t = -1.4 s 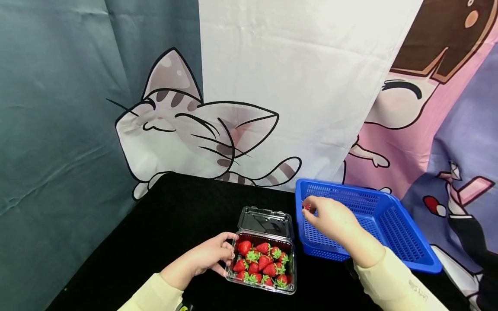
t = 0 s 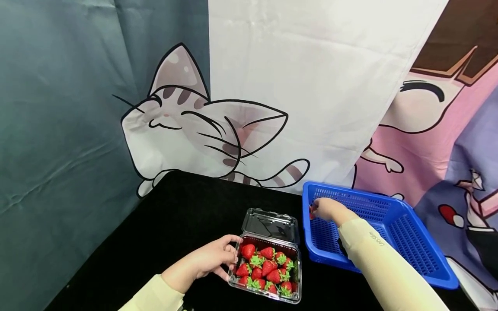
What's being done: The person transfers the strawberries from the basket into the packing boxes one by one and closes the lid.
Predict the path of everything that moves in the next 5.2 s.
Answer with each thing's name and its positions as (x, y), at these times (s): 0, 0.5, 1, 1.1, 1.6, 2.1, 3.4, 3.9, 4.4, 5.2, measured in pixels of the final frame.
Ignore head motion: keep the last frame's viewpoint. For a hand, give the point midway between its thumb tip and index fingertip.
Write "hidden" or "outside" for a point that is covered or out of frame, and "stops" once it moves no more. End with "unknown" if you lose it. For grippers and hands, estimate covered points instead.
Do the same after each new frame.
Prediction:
red strawberry: (314, 209) hidden hidden hidden (312, 208) (316, 206) (256, 273) stops
right hand: (314, 216) (311, 222) (311, 227) (311, 226) (313, 217) (314, 206) (257, 284) (254, 281) (260, 268) (302, 207)

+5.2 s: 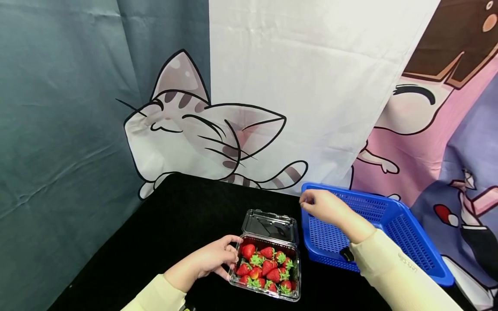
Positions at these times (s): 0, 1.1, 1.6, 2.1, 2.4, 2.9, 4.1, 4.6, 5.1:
red strawberry: (312, 210) (312, 210) (311, 211) (310, 210) (311, 211) hidden (277, 269) (264, 274) (259, 272)
right hand: (301, 206) (314, 210) (312, 215) stops

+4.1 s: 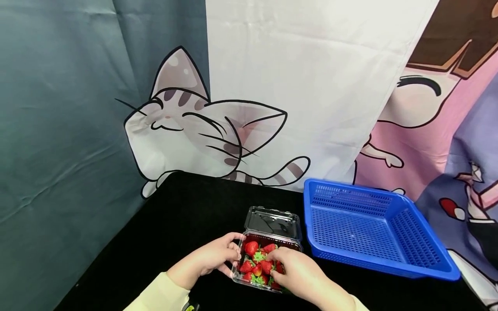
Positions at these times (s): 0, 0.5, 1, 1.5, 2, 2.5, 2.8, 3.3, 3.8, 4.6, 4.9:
clear plastic clamshell box: (268, 261) (267, 261) (264, 261) (264, 261) (263, 259) (260, 258) (258, 257) (256, 257) (254, 258) (254, 256) (254, 250)
red strawberry: (279, 268) (266, 272) (261, 271) (261, 271) (261, 271) (261, 271) (261, 271) (261, 271) (261, 271) hidden hidden
left hand: (242, 250) (242, 250) (238, 251) (234, 241) (234, 228) (231, 223) (232, 223) (228, 221) (226, 223) (226, 232) (226, 228)
right hand: (268, 271) (267, 276) (274, 261) (289, 253) (293, 248) (290, 246) (290, 245) (287, 242) (288, 234) (282, 241) (283, 239)

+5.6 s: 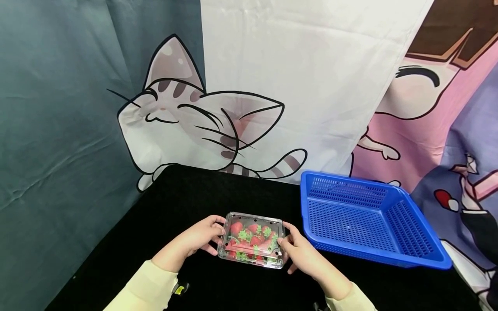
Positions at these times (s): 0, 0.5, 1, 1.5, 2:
left hand: (223, 229) (223, 234) (230, 233) (232, 241) (232, 241)
right hand: (279, 233) (285, 245) (289, 248) (288, 250) (287, 251)

